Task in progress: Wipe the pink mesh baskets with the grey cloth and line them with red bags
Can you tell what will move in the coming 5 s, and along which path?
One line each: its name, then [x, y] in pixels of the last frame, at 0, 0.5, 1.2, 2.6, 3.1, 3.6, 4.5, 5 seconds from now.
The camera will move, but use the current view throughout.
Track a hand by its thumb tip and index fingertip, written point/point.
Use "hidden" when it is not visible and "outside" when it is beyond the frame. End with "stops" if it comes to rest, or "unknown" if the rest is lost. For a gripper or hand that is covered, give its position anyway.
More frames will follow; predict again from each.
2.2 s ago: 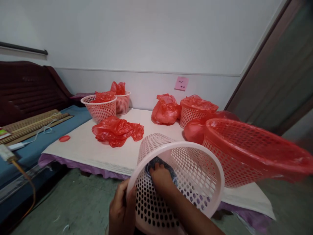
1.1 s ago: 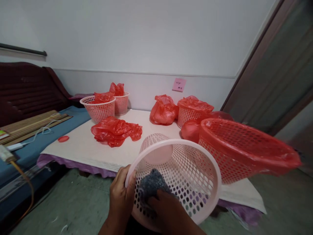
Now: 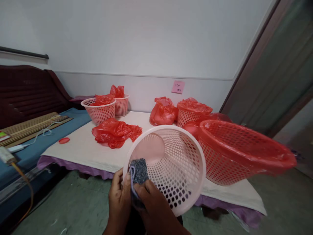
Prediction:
pink mesh basket: [164, 167] [169, 176] [172, 178] [165, 169] [165, 166] [171, 174] [175, 177] [172, 176]
grey cloth: [138, 178] [146, 175] hidden [163, 186] [140, 173] [151, 182] [155, 175] [157, 173]
left hand: [129, 174]/[129, 169] [135, 179]/[136, 171] [141, 191]/[141, 180] [136, 152]/[138, 148] [131, 173]/[132, 163] [137, 173]/[138, 164] [144, 181]/[146, 168] [139, 168]/[142, 158]
right hand: [139, 206]/[132, 188] [151, 184]/[144, 175] unknown

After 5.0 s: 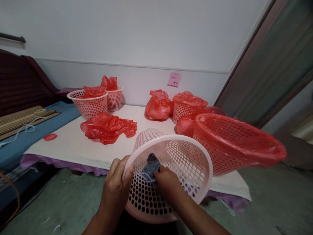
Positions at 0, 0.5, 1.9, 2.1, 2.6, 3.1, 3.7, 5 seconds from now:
grey cloth: [151, 168] hidden [143, 176] [139, 171] [143, 168] [146, 166] [158, 188] [142, 177]
left hand: [130, 166]/[134, 156] [128, 157]/[130, 148] [127, 170]/[129, 159] [126, 170]/[129, 160] [135, 179]/[136, 165] [130, 173]/[133, 162] [129, 157]/[131, 149] [129, 170]/[132, 161]

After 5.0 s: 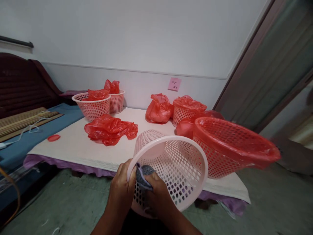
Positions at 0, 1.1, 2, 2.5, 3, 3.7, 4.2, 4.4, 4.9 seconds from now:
pink mesh basket: [166, 172] [168, 172] [157, 166] [150, 162] [159, 169] [163, 172] [165, 173] [163, 172] [161, 170]
grey cloth: [144, 176] [147, 171] [156, 184] [150, 180] [142, 182] [151, 162] [145, 165] [149, 176] [173, 192]
left hand: [134, 169]/[136, 160] [133, 164]/[135, 159] [129, 150]/[128, 149] [125, 150]/[123, 149] [125, 168]/[126, 160] [131, 170]/[134, 159] [132, 168]/[136, 159] [129, 164]/[132, 159] [128, 161]/[128, 157]
right hand: [150, 187]/[143, 185] [153, 185]/[148, 183] [155, 205]/[154, 201] [145, 196]/[144, 193] [147, 198]/[144, 196] [149, 170]/[148, 170] [148, 176]/[144, 175] [158, 189]/[152, 188] [175, 207]/[174, 212]

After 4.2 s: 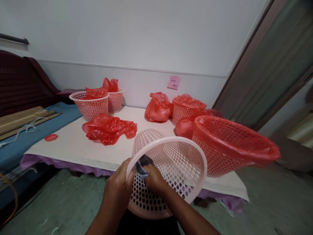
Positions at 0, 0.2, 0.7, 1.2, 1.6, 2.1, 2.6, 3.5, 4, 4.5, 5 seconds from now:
pink mesh basket: [164, 173] [162, 172] [161, 170] [155, 163] [152, 150] [161, 171] [163, 176] [165, 178] [161, 174] [157, 175] [156, 175]
grey cloth: [144, 165] [148, 176] [173, 192] [174, 179] [155, 176] [156, 171] [149, 169] hidden hidden [144, 160] [157, 151]
left hand: [131, 169]/[135, 159] [128, 164]/[130, 159] [126, 161]/[127, 157] [122, 155]/[122, 153] [130, 169]/[127, 163] [127, 168]/[129, 156] [128, 171]/[134, 157] [131, 176]/[136, 160] [126, 177]/[130, 162] [120, 170]/[123, 161] [121, 171]/[123, 162]
right hand: [148, 176]/[143, 175] [157, 189]/[152, 188] [174, 207]/[173, 212] [167, 196]/[166, 191] [141, 189]/[142, 189] [165, 177]/[165, 178] [159, 176]/[157, 176] unknown

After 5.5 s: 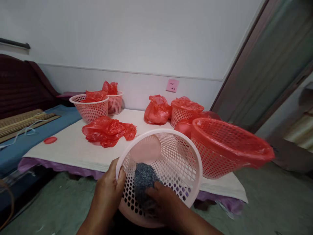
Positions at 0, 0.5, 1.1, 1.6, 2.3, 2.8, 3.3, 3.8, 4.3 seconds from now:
pink mesh basket: [158, 174] [155, 173] [153, 173] [146, 167] [156, 173] [157, 173] [157, 174] stops
grey cloth: [145, 183] [161, 195] [179, 185] [162, 186] [135, 186] [154, 162] [149, 170] [145, 178] [154, 195]
left hand: [123, 168]/[126, 160] [120, 164]/[121, 158] [125, 159]/[125, 153] [121, 182]/[115, 170] [125, 178]/[132, 159] [128, 178]/[138, 161] [130, 179]/[140, 162] [128, 173]/[136, 156] [124, 169]/[132, 156]
right hand: [159, 202]/[149, 198] [184, 214]/[170, 207] [190, 181]/[185, 169] unknown

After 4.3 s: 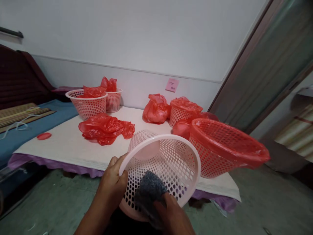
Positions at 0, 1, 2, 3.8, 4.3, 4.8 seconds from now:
pink mesh basket: [158, 174] [159, 177] [143, 177] [119, 152] [123, 155] [141, 158]
grey cloth: [151, 194] [171, 174] [182, 160] [168, 184] [151, 172] [167, 151]
left hand: [123, 168]/[131, 154] [130, 180]/[138, 163] [105, 187]/[103, 173] [120, 161]/[119, 162] [123, 171]/[124, 159] [132, 155]/[133, 155]
right hand: [160, 210]/[156, 205] [188, 186]/[178, 173] [197, 172]/[198, 150] [177, 180]/[171, 180] [149, 177]/[149, 170] [166, 165]/[162, 157]

